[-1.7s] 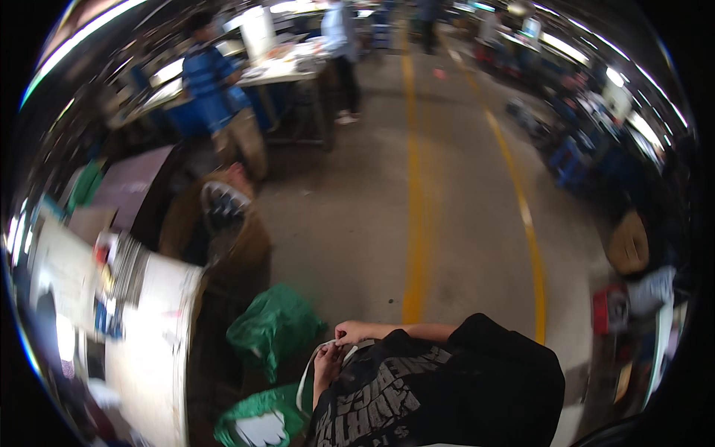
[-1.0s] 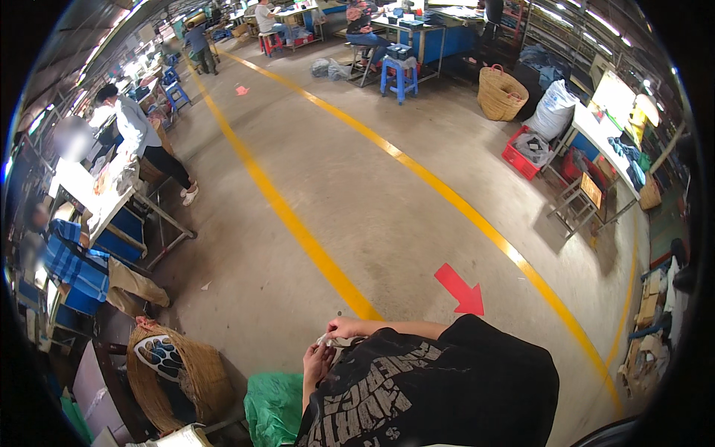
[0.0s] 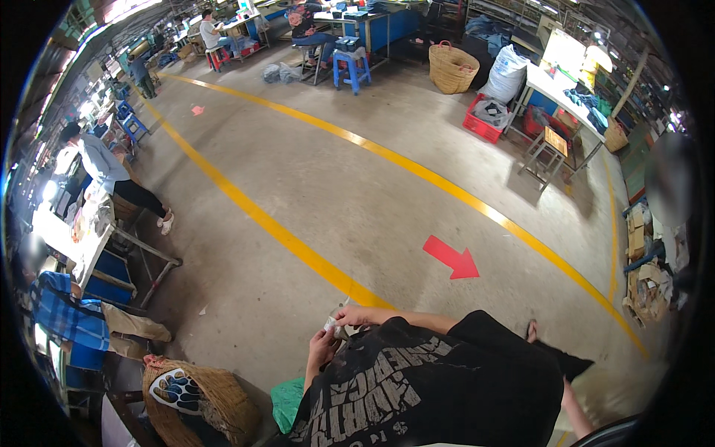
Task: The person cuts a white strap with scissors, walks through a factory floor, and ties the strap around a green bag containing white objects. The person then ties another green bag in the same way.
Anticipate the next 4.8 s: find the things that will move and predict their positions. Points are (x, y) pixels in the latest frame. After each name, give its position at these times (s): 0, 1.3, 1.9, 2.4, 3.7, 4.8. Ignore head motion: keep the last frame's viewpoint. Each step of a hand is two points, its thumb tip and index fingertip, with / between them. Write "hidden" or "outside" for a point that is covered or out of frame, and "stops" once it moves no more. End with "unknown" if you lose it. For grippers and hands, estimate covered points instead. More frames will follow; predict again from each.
long white strap: (332, 322) (343, 327) (341, 327) (340, 332) (291, 345) (258, 363)
short white strap piece: hidden hidden hidden hidden (377, 264) (352, 260)
left hand: (329, 327)/(333, 328) (340, 332)/(344, 333) (338, 334)/(345, 330) (339, 338)/(345, 336) (248, 391)/(252, 385) (220, 408)/(218, 400)
right hand: (333, 325)/(334, 325) (342, 333)/(342, 329) (341, 334)/(340, 332) (342, 338)/(343, 338) (401, 235)/(396, 238) (375, 218)/(363, 219)

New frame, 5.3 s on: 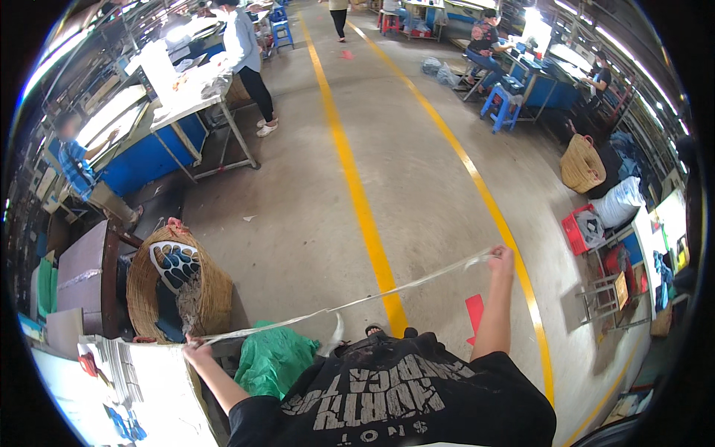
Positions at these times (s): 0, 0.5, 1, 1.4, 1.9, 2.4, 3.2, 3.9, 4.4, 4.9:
long white strap: (279, 324) (319, 370) (255, 385) (240, 439) outside outside outside (292, 425) (342, 331) (344, 339)
short white strap piece: (447, 270) (391, 317) (420, 299) (421, 305) (347, 328) (273, 342) (241, 398) stops
left hand: (185, 341)/(187, 334) (309, 379)/(310, 392) (230, 394)/(236, 392) outside outside outside outside outside outside (332, 433)/(338, 436)
right hand: (504, 244)/(502, 244) (423, 324)/(427, 339) (417, 279)/(419, 289) (407, 321)/(421, 319) (372, 325)/(377, 316) (264, 366)/(271, 364) (261, 420)/(265, 413) (225, 362)/(232, 369) (275, 245)/(281, 243) (347, 332)/(349, 335)

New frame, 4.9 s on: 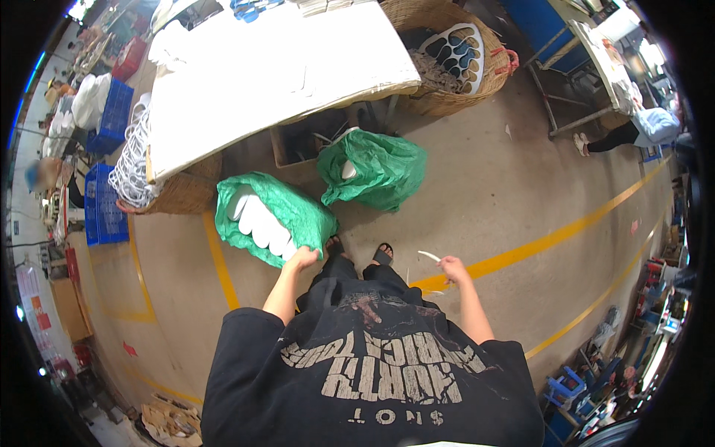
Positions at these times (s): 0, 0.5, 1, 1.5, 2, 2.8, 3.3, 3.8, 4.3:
long white strap: (433, 259) (336, 249) (315, 252) (331, 253) (320, 261) (321, 279) (320, 271) (310, 264) (321, 272)
left hand: (319, 250)/(310, 252) (309, 269)/(304, 275) (303, 260)/(297, 253) (314, 255)/(309, 250) (310, 256)/(306, 257) (298, 249)/(310, 257) (303, 259)/(303, 257) (296, 261)/(293, 269) (312, 266)/(312, 269)
right hand: (442, 264)/(437, 264) (346, 258)/(350, 258) (318, 254)/(320, 255) (338, 258)/(340, 262) (324, 259)/(326, 260) (312, 253)/(313, 259) (312, 256)/(310, 261) (311, 262)/(308, 267) (319, 265)/(315, 271)

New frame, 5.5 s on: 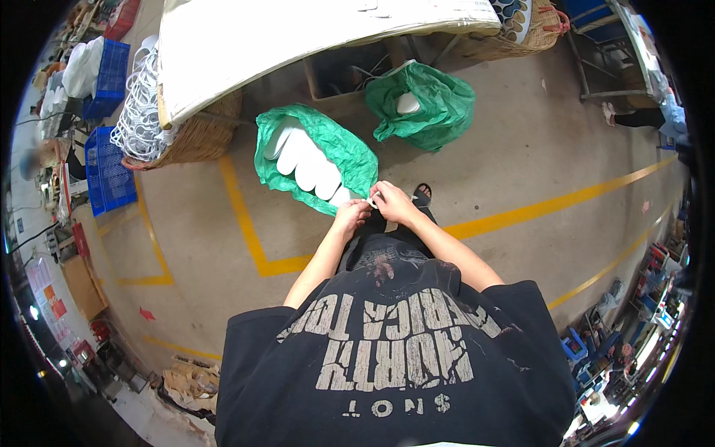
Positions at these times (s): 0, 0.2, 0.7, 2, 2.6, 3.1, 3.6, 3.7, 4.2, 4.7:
long white strap: (370, 202) (369, 201) (365, 197) (393, 213) (402, 192) (417, 167) (425, 105) (442, 66) (434, 66) (372, 187)
green bag full of white insoles: (316, 159) (315, 156) (316, 155) (319, 159) (326, 159) (344, 142) (355, 143) (358, 137) (351, 153) (356, 162)
left hand: (367, 201)/(367, 203) (363, 199)/(364, 201) (358, 199)/(363, 194) (284, 143)/(263, 128) (282, 129)/(281, 128) (275, 156)/(278, 156) (301, 182)/(300, 184) (298, 183)/(300, 185) (298, 188)/(305, 191) (298, 198)/(301, 191)
right hand: (377, 198)/(376, 195) (370, 193)/(372, 187) (370, 195)/(373, 193) (402, 220)/(410, 227) (402, 190)/(411, 208) (419, 135)/(419, 152) (447, 79)/(434, 85) (493, 41)/(477, 34) (412, 65)/(412, 63) (299, 188)/(301, 186)

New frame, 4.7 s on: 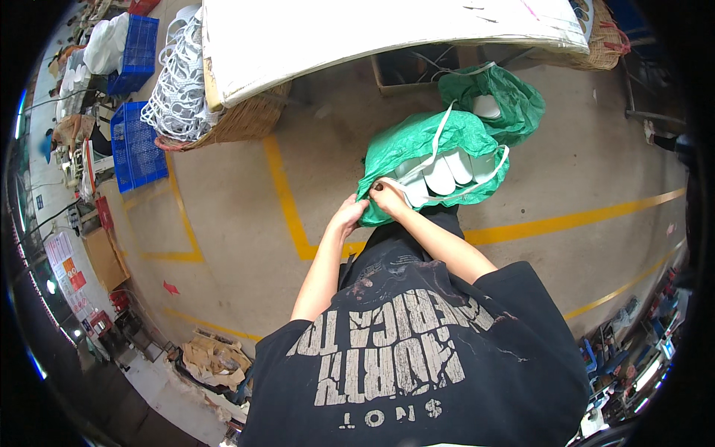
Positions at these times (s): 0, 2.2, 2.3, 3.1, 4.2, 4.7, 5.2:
long white strap: (447, 197) (311, 271) (312, 273) (378, 172) (428, 170) (426, 151) (503, 100)
green bag full of white insoles: (432, 168) (426, 162) (426, 162) (424, 157) stops
left hand: (369, 202)/(370, 193) (220, 377)/(230, 375) (223, 395)/(232, 387) (383, 183)/(387, 176) (456, 168)/(460, 190) (416, 192)/(394, 178) (426, 191)/(424, 194)
right hand: (370, 190)/(371, 188) (375, 210)/(371, 201) (375, 209)/(373, 201) (411, 162)/(399, 160) (425, 169)/(417, 160) (466, 100)/(464, 120) (579, 30)/(573, 28)

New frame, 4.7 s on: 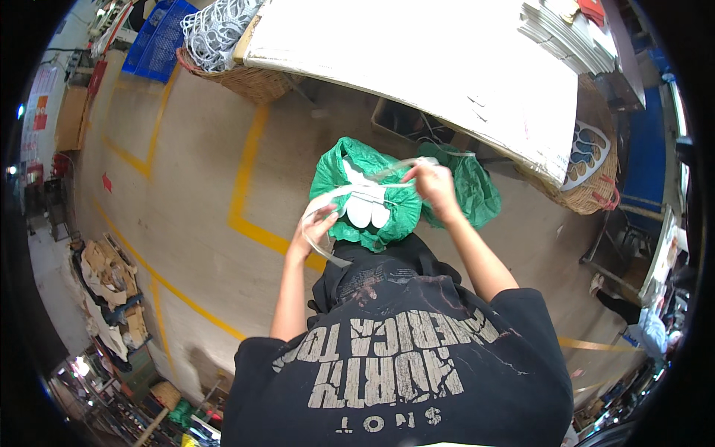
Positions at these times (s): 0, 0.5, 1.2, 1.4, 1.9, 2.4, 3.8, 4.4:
long white strap: (363, 188) (455, 184) (459, 189) (426, 205) (420, 207) (410, 210) (355, 274) (405, 234)
green bag full of white insoles: (364, 193) (368, 193) (367, 195) (367, 195) (368, 196) (367, 198) (381, 191) (376, 194)
left hand: (337, 214)/(329, 195) (354, 223)/(352, 225) (345, 234)/(350, 231) (345, 234)/(349, 235) (348, 253)/(350, 251) (348, 255)/(350, 252) (260, 429)/(266, 410) (380, 176)/(389, 160)
right hand: (418, 166)/(407, 181) (559, 164)/(555, 159) (597, 162)/(595, 160) (460, 172)/(469, 166) (361, 241)/(363, 230) (355, 248)/(352, 249) (366, 249)/(376, 255) (409, 255)/(418, 276)

